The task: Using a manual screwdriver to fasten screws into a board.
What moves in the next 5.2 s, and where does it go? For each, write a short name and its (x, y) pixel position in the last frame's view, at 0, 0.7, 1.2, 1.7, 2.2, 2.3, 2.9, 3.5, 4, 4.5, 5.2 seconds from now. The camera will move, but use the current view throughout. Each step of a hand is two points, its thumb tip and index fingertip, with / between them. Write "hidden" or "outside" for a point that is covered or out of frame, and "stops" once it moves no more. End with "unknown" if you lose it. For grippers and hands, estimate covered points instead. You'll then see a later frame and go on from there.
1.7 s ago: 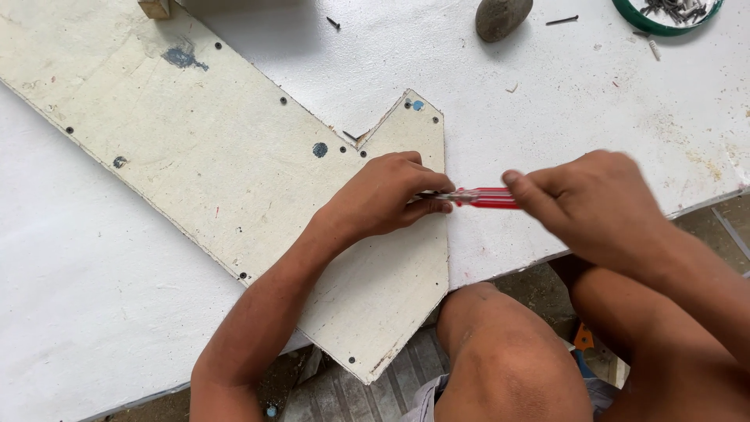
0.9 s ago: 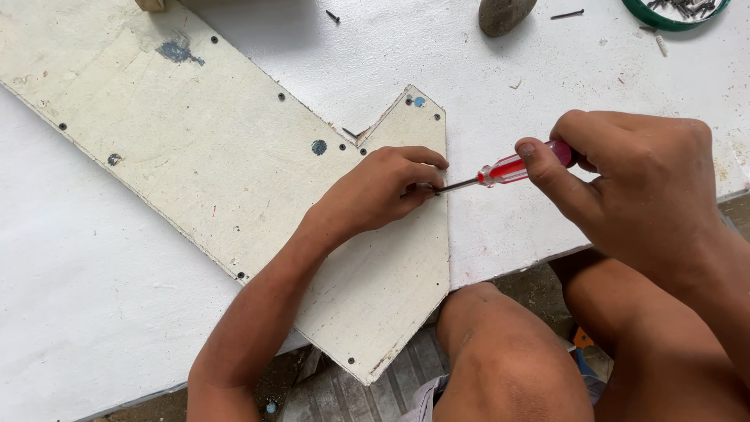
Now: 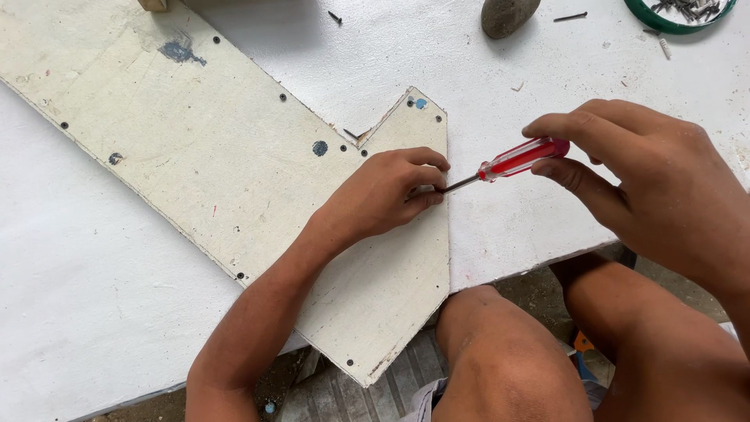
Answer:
right hand: (546, 163)/(532, 130) (534, 163)/(557, 132) (536, 165)/(569, 151) (514, 156)/(580, 199) (532, 148)/(589, 179) (533, 140)/(591, 181) (520, 169)/(545, 147) (544, 169)/(572, 163) (527, 139)/(582, 192) (550, 170)/(551, 132) (525, 162)/(586, 200)

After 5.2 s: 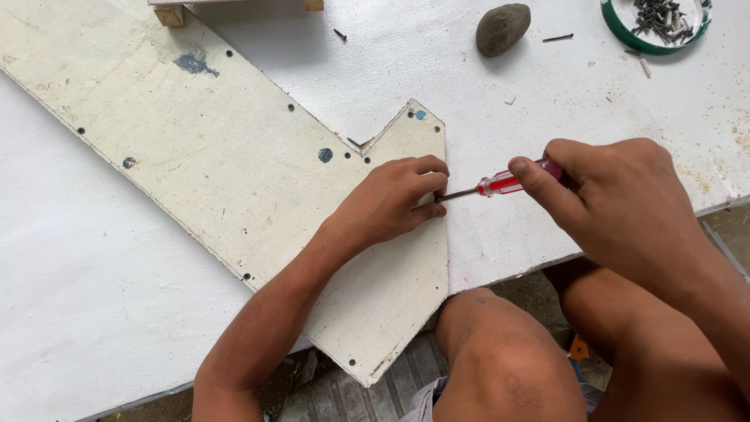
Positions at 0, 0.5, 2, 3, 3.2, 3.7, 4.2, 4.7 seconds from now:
red-handled screwdriver: (499, 184) (488, 196) (509, 194) (493, 195) (489, 196) (485, 192) (488, 189) (488, 198)
left hand: (441, 211)/(431, 198) (418, 210)/(439, 189) stops
right hand: (521, 167)/(577, 202) (517, 179)/(534, 188) (497, 180)/(534, 218) (494, 208)/(524, 192) (502, 213)/(508, 185) (489, 203)/(521, 193) (502, 182)/(524, 167) (480, 194)/(519, 215)

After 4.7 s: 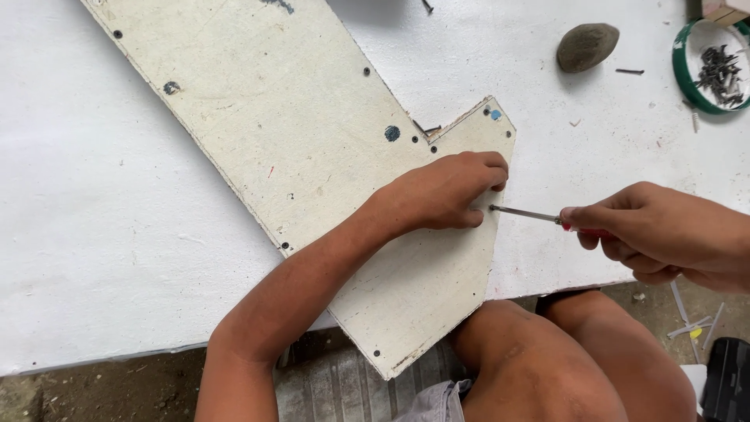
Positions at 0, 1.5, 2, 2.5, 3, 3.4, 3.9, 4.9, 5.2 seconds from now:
red-handled screwdriver: (567, 222) (555, 208) (555, 214) (567, 215) (561, 215) (551, 213) (546, 220) (559, 214) (563, 213)
right hand: (559, 216)/(597, 245) (551, 206)/(588, 245) (581, 225)/(593, 218) (558, 229)/(596, 228) (557, 217)/(582, 249) (598, 194)/(610, 213) (553, 238)/(591, 233) (551, 223)/(613, 241) (573, 219)/(619, 209)

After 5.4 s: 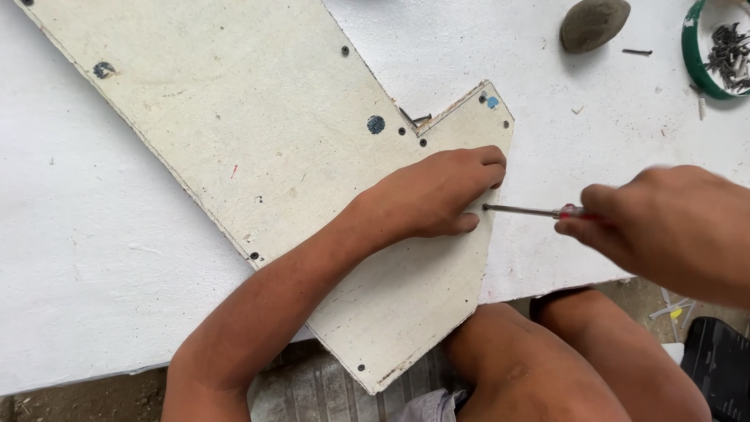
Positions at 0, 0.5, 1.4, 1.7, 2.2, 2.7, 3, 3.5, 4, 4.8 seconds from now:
red-handled screwdriver: (570, 213) (553, 215) (547, 213) (645, 243) (732, 217) (693, 212) (681, 208) (648, 204) (604, 223) (593, 251)
small black screw: hidden hidden hidden hidden (649, 207) (656, 233) (662, 255) hidden hidden (496, 295)
left hand: (470, 213)/(476, 201) (473, 214)/(485, 200) (496, 237)/(511, 204) (403, 381)/(399, 363) (577, 392)/(573, 387) (620, 208)/(629, 209) (643, 250)/(674, 236) (472, 321)/(482, 311) (472, 306)/(477, 294) (485, 289)/(483, 292)
right hand: (563, 224)/(625, 241) (599, 195)/(640, 228) (549, 218)/(587, 225) (644, 251)/(659, 261) (726, 216)/(724, 243) (693, 217)/(692, 234) (675, 211)/(678, 230) (639, 210)/(646, 231) (597, 233)/(620, 248) (589, 266)/(606, 277)

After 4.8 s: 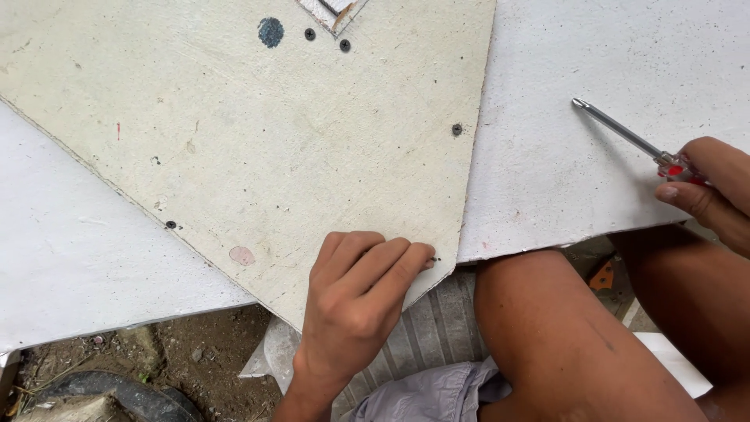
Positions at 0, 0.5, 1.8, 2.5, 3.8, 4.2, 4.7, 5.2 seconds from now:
red-handled screwdriver: (673, 166) (675, 165) (575, 326) (495, 335) (549, 408) (539, 404) outside outside
small black screw: (431, 260) hidden (446, 287) (443, 290) (444, 291) (442, 294) (443, 293) (441, 300)
left hand: (424, 250)/(424, 254) (442, 249)/(441, 260) (444, 283)/(445, 274) (442, 286)/(443, 281) (445, 287)/(448, 282) (449, 289)/(450, 284) (458, 291)/(452, 279) (460, 294)/(455, 281)
right hand: (661, 190)/(691, 204) (665, 192)/(684, 195) (599, 345)/(601, 314) (596, 367)/(583, 375) outside/(599, 408) (560, 412)/(596, 396) outside/(541, 399) outside

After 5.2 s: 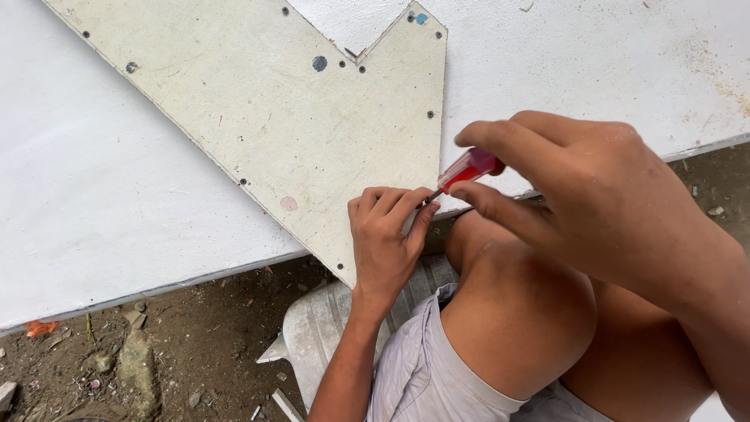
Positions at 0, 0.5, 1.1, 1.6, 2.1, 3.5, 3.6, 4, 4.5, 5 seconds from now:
red-handled screwdriver: (462, 172) (445, 191) (453, 165) (471, 175) (449, 186) (472, 215) (486, 204) (479, 205) (495, 202) (490, 206)
left hand: (436, 204)/(432, 197) (430, 203)/(433, 194) (421, 207)/(436, 195) (423, 203)/(439, 192) (419, 204)/(434, 192) (424, 205)/(425, 204) (423, 205)/(425, 203) (417, 206)/(424, 202) (427, 205)/(425, 202) (419, 205)/(418, 199)
right hand: (471, 188)/(473, 161) (460, 203)/(461, 184) (466, 178)/(461, 151) (444, 174)/(514, 182) (478, 177)/(490, 179) (486, 223)/(533, 229) (493, 210)/(549, 224) (506, 218)/(513, 206) (532, 185)/(518, 202) (495, 216)/(491, 222)

